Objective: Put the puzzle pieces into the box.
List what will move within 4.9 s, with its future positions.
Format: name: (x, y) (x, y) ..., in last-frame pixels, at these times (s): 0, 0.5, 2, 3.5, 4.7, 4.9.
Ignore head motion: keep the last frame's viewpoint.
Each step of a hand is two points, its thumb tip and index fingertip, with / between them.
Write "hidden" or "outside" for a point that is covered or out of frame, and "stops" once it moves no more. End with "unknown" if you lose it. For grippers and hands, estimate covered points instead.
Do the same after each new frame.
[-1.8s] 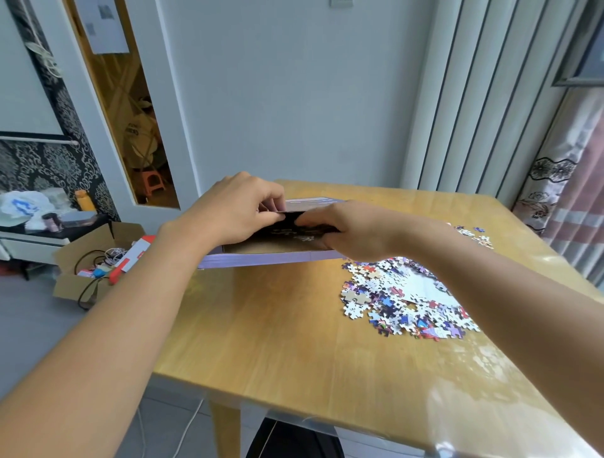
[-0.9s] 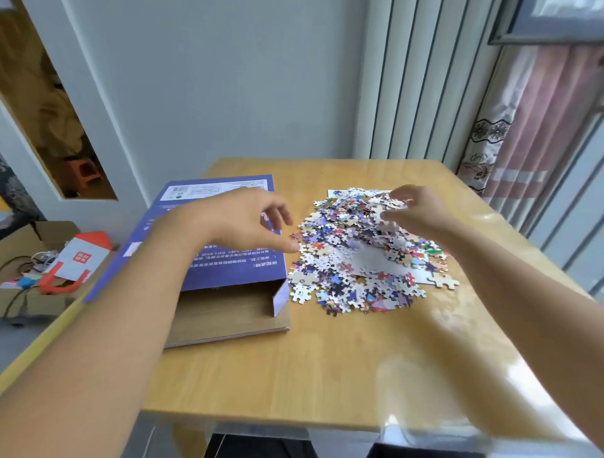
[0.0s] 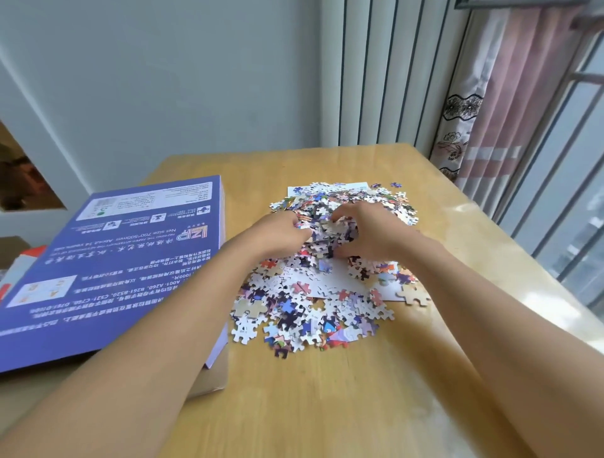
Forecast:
handful of puzzle pieces: (326, 234) (328, 216) (316, 248) (318, 248) (308, 229) (310, 229)
left hand: (309, 228)/(298, 230) (303, 228)/(301, 221) (296, 249)/(287, 248) (303, 250)/(307, 266) (293, 232)/(308, 239) (294, 231)/(303, 238)
right hand: (334, 250)/(332, 217) (342, 230)/(343, 227) (303, 249)/(299, 247) (315, 220)/(323, 254) (305, 215)/(320, 247) (308, 218)/(318, 245)

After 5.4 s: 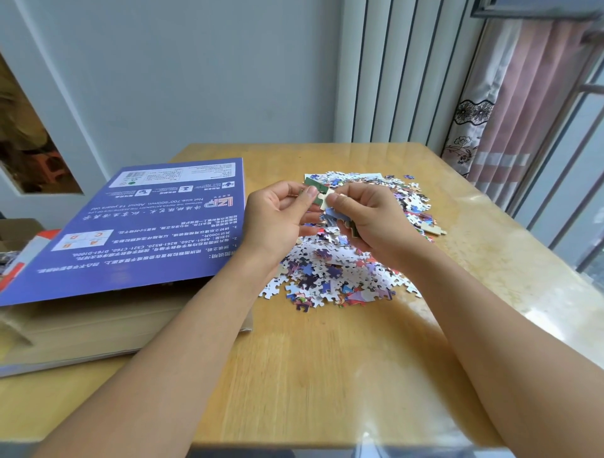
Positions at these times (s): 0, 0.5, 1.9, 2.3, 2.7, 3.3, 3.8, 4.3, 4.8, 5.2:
purple puzzle box: (148, 233) (148, 233) (111, 207) (127, 198) (140, 206) (146, 215) (164, 215) (161, 242) (142, 233) (142, 233)
handful of puzzle pieces: (327, 203) (328, 205) hidden (94, 192) (105, 202) (128, 213) (173, 218) hidden hidden hidden
left hand: (312, 190)/(315, 194) (318, 197)/(332, 202) (78, 150)/(91, 151) (88, 167)/(82, 163) (91, 181)/(91, 175) (96, 186)/(100, 179) (125, 196)/(118, 191) (62, 298)/(101, 272) (337, 245)/(292, 210) (319, 222)/(292, 218)
right hand: (329, 196)/(329, 210) (333, 177)/(340, 202) (78, 183)/(98, 150) (170, 157)/(134, 199) (190, 214)/(145, 215) (191, 196)/(177, 219) (235, 207)/(215, 229) (318, 320)/(294, 227) (310, 275)/(318, 187) (321, 251)/(326, 213)

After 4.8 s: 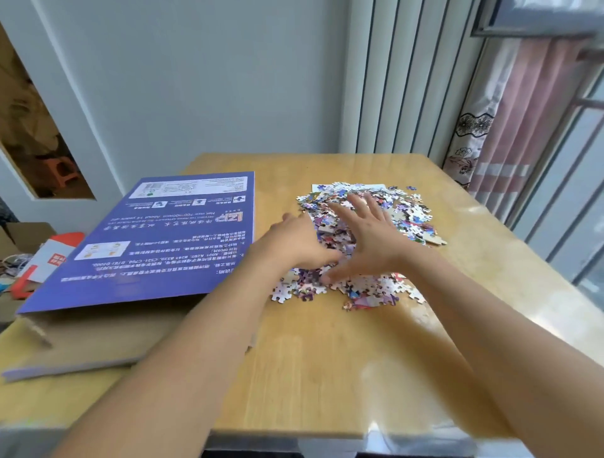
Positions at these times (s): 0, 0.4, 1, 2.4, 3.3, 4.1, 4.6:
purple puzzle box: (162, 241) (162, 241) (162, 241) (162, 241) (186, 248) (189, 175) (188, 187)
handful of puzzle pieces: (335, 241) (342, 237) (337, 238) (349, 226) (280, 220) (192, 100) (205, 158)
left hand: (346, 253)/(304, 220) (329, 232)/(303, 228) (310, 230)/(320, 224) (337, 219)/(334, 213) (168, 313)/(181, 257) (117, 141)/(178, 139) (123, 144)/(180, 144)
right hand: (321, 281)/(328, 200) (331, 259)/(335, 223) (339, 249)/(330, 228) (340, 211)/(331, 213) (272, 218)/(271, 219) (184, 103)/(190, 101) (204, 157)/(182, 142)

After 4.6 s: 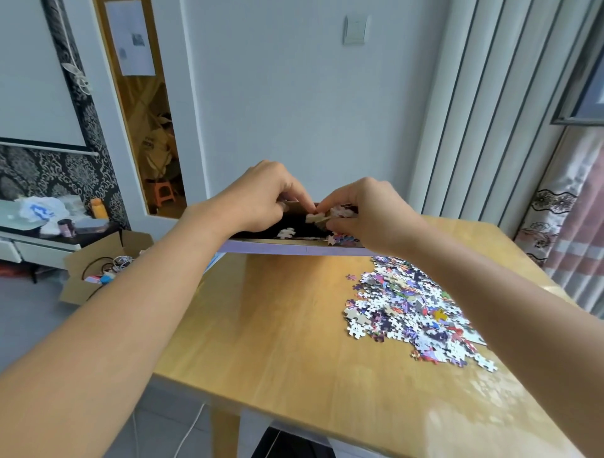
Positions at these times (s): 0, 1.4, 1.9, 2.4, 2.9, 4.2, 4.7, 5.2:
purple puzzle box: (293, 231) (298, 246) (300, 249) (295, 213) (288, 258) (281, 265) stops
handful of puzzle pieces: (332, 222) (326, 255) (324, 260) hidden hidden hidden hidden hidden
handful of puzzle pieces: hidden hidden hidden hidden hidden (399, 292) (392, 287) (402, 275)
left hand: (274, 204)/(312, 208) (272, 224)/(308, 228) (275, 229)/(312, 235) (273, 198)/(299, 202) (309, 278)/(314, 260) (390, 294)/(387, 280) (381, 292)/(391, 281) (357, 280)/(368, 267)
right hand: (329, 220)/(316, 208) (374, 229)/(346, 241) (365, 247)/(339, 265) (346, 229)/(352, 230) (315, 294)/(329, 293) (402, 305)/(389, 279) (394, 295)/(395, 284) (391, 282)/(393, 279)

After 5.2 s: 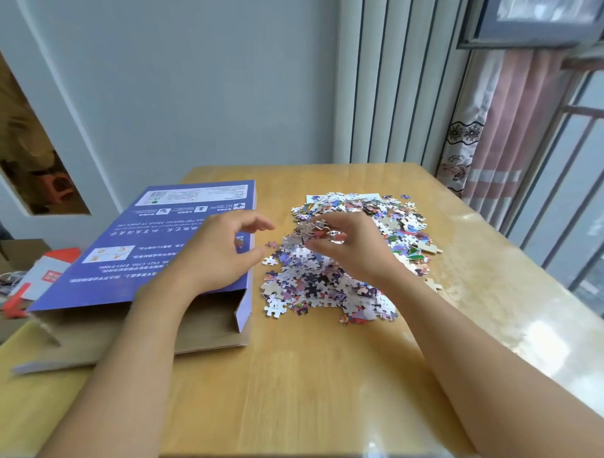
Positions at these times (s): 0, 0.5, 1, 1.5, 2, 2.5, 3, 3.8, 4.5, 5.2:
purple puzzle box: (168, 247) (169, 247) (154, 227) (158, 221) (174, 244) (172, 249) stops
handful of puzzle pieces: (319, 231) (254, 236) (187, 217) (160, 225) (184, 268) hidden hidden hidden hidden hidden
handful of puzzle pieces: hidden hidden hidden hidden hidden (336, 268) (347, 274) (337, 275) (322, 261) (335, 245)
left hand: (265, 248)/(277, 230) (135, 281)/(138, 274) (134, 200)/(133, 191) (139, 193)/(132, 185) (118, 262)/(139, 249) (343, 290)/(319, 235) (328, 263)/(326, 253) (325, 260)/(307, 237) (302, 248)/(303, 238) (300, 223)/(306, 223)
right hand: (307, 243)/(310, 238) (253, 251)/(246, 240) (192, 223)/(173, 216) (178, 222)/(176, 231) (225, 226)/(214, 217) (344, 322)/(334, 243) (348, 296)/(339, 261) (348, 294)/(350, 262) (308, 281)/(310, 241) (325, 238)/(321, 239)

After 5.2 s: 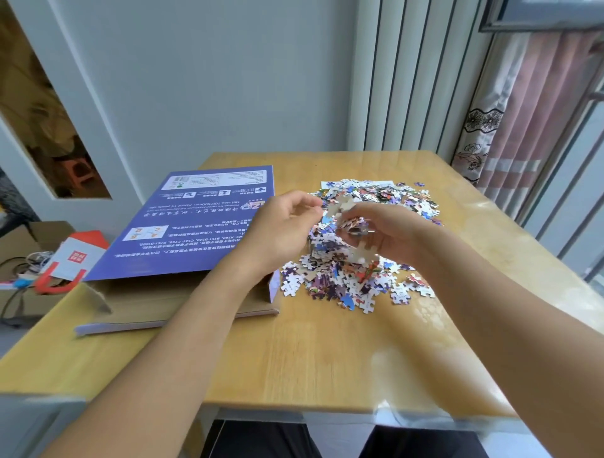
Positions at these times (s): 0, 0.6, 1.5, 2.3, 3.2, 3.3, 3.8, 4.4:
purple puzzle box: (196, 229) (203, 229) (202, 193) (201, 205) (217, 188) (218, 187) (233, 200) (220, 208)
handful of puzzle pieces: (351, 227) (298, 215) (201, 168) (214, 202) (218, 185) (219, 185) (240, 200) (248, 216)
left hand: (320, 204)/(325, 205) (190, 272)/(206, 245) (178, 163)/(205, 166) (188, 169)/(214, 170) (210, 152)/(219, 152) (215, 149)/(223, 151) (243, 168)/(255, 162) (200, 202)/(216, 192)
right hand: (341, 220)/(337, 221) (291, 212)/(291, 212) (204, 162)/(213, 170) (215, 219)/(194, 185) (257, 156)/(253, 154) (249, 162)/(248, 156) (255, 212)/(251, 214) (316, 174)/(299, 179)

